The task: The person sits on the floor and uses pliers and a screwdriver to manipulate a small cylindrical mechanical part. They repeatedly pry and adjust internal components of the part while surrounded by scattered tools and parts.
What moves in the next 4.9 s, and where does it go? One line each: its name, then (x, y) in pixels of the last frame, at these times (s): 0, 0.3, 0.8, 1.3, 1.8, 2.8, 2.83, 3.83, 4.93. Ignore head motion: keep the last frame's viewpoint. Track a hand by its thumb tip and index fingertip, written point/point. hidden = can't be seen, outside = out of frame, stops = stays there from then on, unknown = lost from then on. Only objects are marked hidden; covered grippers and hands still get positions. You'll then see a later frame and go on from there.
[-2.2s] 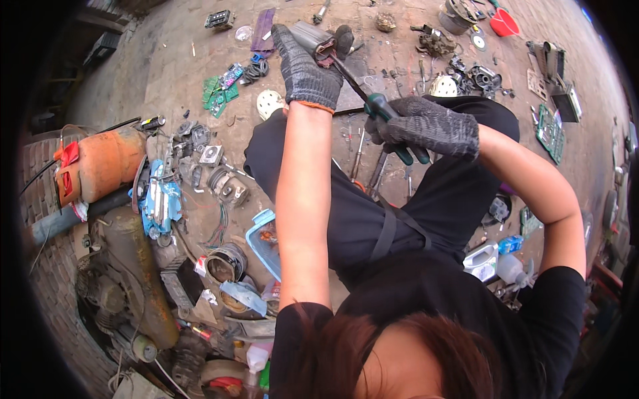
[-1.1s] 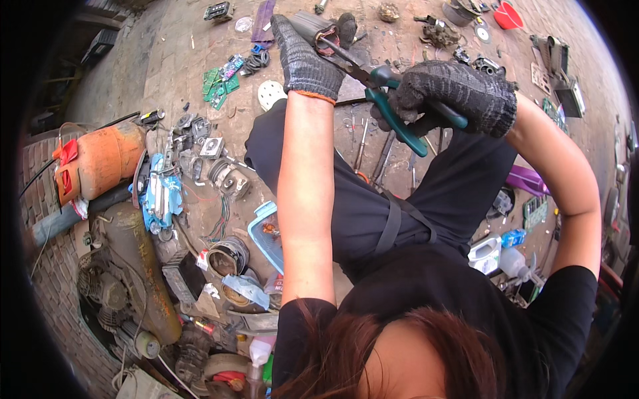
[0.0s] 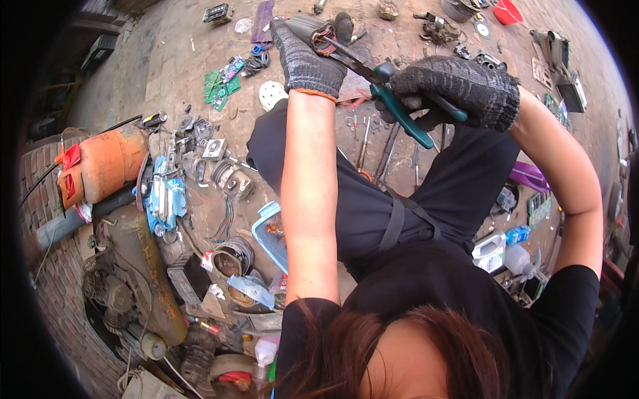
left hand: (273, 25)/(307, 14) (268, 30)/(308, 16) (273, 24)/(313, 16) (273, 26)/(309, 18) (274, 23)/(309, 16) (294, 7)/(313, 4) (293, 7)/(313, 5) (285, 17)/(315, 11) (294, 3)/outside
right hand: (397, 80)/(387, 99) (401, 81)/(395, 99) (396, 64)/(392, 87) (399, 79)/(395, 98) (408, 71)/(393, 84) (385, 84)/(377, 103) (385, 82)/(376, 102) (402, 79)/(379, 70) (433, 100)/(414, 84)

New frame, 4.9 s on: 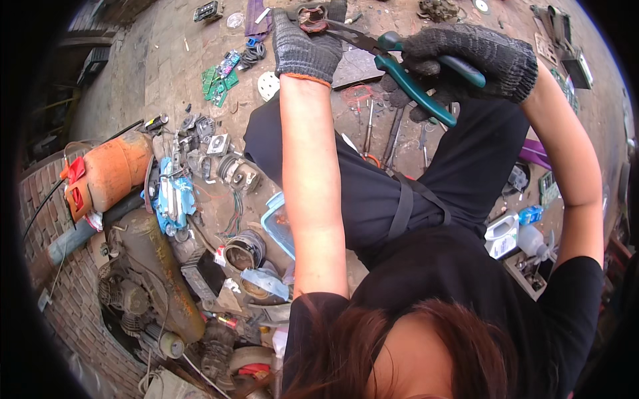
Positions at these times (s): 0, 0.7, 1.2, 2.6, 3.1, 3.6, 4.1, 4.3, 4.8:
small cylindrical motor stator with copper windings: (312, 18) (303, 21) (299, 22) (253, 74) (265, 61) (296, 38) (297, 33) (295, 34) (298, 28)
green-handled long-nose pliers: (386, 52) (357, 52) (347, 55) (358, 132) (358, 132) (358, 132) (358, 132) hidden hidden
green-handled screwdriver: (424, 117) (424, 117) (424, 117) hidden (422, 127) (354, 40) (326, 44) (318, 47) (317, 44)
left hand: outside outside outside (238, 57)/(252, 50) (241, 50)/(258, 45) (253, 30)/(281, 23) (259, 33)/(286, 26) (257, 36)/(283, 27) (256, 31)/(282, 22)
right hand: (430, 76)/(409, 61) (406, 88)/(368, 64) (380, 73)/(359, 68) (412, 123)/(416, 120) (418, 130)/(427, 128) (381, 62)/(369, 41) (355, 65)/(340, 43) (350, 66)/(335, 44) (349, 69)/(332, 45)

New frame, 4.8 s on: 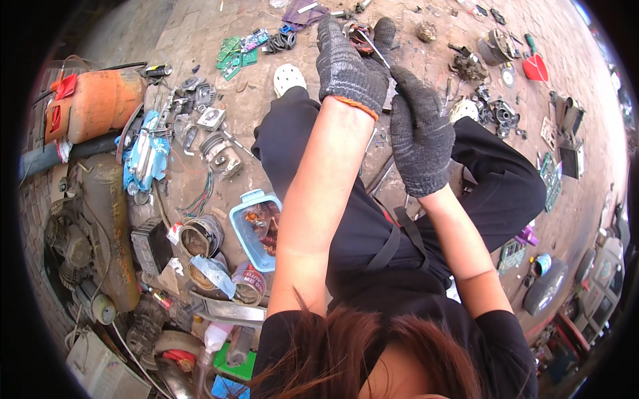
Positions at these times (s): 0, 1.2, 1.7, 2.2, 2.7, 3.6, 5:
small cylindrical motor stator with copper windings: (359, 38) (359, 33) (363, 33) (348, 27) (351, 30) (382, 49) (366, 37)
green-handled screwdriver: (386, 65) (405, 54) (399, 52) (372, 45) (376, 43) hidden (412, 59)
left hand: (320, 20)/(345, 24) (334, 4)/(345, 2) (337, 4)/(348, 4) (326, 0)/outside (316, 16)/(340, 12) (365, 20)/(379, 25) (343, 9)/(354, 11)
right hand: (400, 101)/(398, 73) (426, 90)/(421, 66) (416, 85)/(412, 60) (388, 92)/(387, 61) (391, 78)/(391, 56) (408, 56)/(411, 51) (418, 71)/(414, 48)

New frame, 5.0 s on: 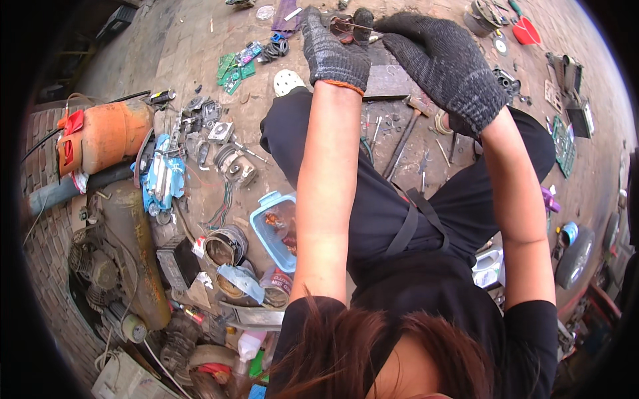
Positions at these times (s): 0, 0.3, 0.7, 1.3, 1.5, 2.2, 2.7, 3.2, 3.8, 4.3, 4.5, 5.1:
small cylindrical motor stator with copper windings: (341, 28) (333, 30) (325, 27) (326, 28) (328, 27) (333, 31) (346, 33) (347, 34) (337, 27) (324, 31) (330, 28) (329, 27)
green-handled screwdriver: (373, 31) (366, 35) (356, 40) (353, 35) (353, 33) (344, 36) (351, 37) (358, 38) (349, 33) (347, 38) (353, 35) (360, 37)
left hand: (314, 7)/(324, 6) (310, 18)/(328, 24) (295, 2)/outside (295, 2)/outside outside (297, 23)/(316, 31) (316, 8)/(332, 8) (315, 6)/(335, 9) (308, 8)/(321, 2) (293, 0)/outside (295, 1)/outside outside
right hand: (386, 42)/(380, 24) (352, 55)/(350, 35) (382, 68)/(368, 40) (380, 63)/(366, 32) (380, 59)/(366, 32) (366, 69)/(358, 47) (368, 38)/(362, 28) (374, 59)/(368, 39) (362, 52)/(360, 32) (365, 57)/(354, 32) (373, 56)/(364, 31) (383, 56)/(372, 35)

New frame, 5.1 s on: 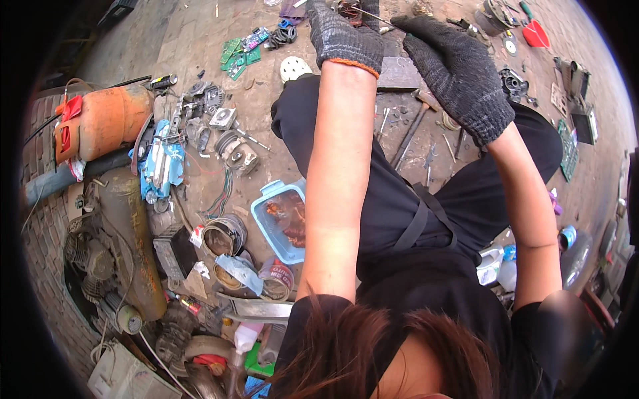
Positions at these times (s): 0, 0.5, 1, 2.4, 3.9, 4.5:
green-handled screwdriver: (385, 22) (378, 19) (372, 26) (362, 20) (389, 20) (384, 18)
right hand: (409, 44)/(398, 21) (397, 44)/(387, 20) (397, 52)/(384, 23) (385, 56)/(378, 32) (412, 30)/(404, 18) (410, 42)/(400, 15)

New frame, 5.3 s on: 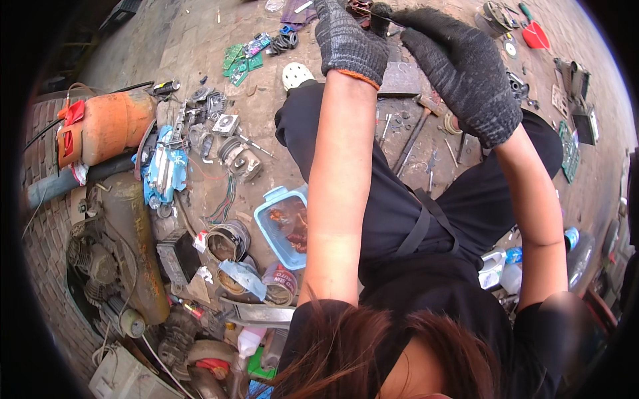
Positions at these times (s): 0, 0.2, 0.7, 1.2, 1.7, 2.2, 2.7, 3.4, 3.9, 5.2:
small cylindrical motor stator with copper windings: (358, 12) (348, 16) (344, 14) (345, 13) (340, 13) (340, 19) (346, 11) (351, 21) (340, 15) (347, 19)
green-handled screwdriver: (386, 18) (369, 20) (392, 22) (378, 23) (371, 18) (352, 26) (390, 33) (380, 33) (393, 23) (364, 37)
right hand: (408, 43)/(400, 18) (398, 49)/(386, 24) (426, 47)/(411, 20) (409, 40)/(396, 20) (401, 38)/(396, 14) (374, 55)/(369, 32) (417, 64)/(406, 35) (400, 57)/(395, 36) (422, 57)/(410, 26) (387, 59)/(379, 38)

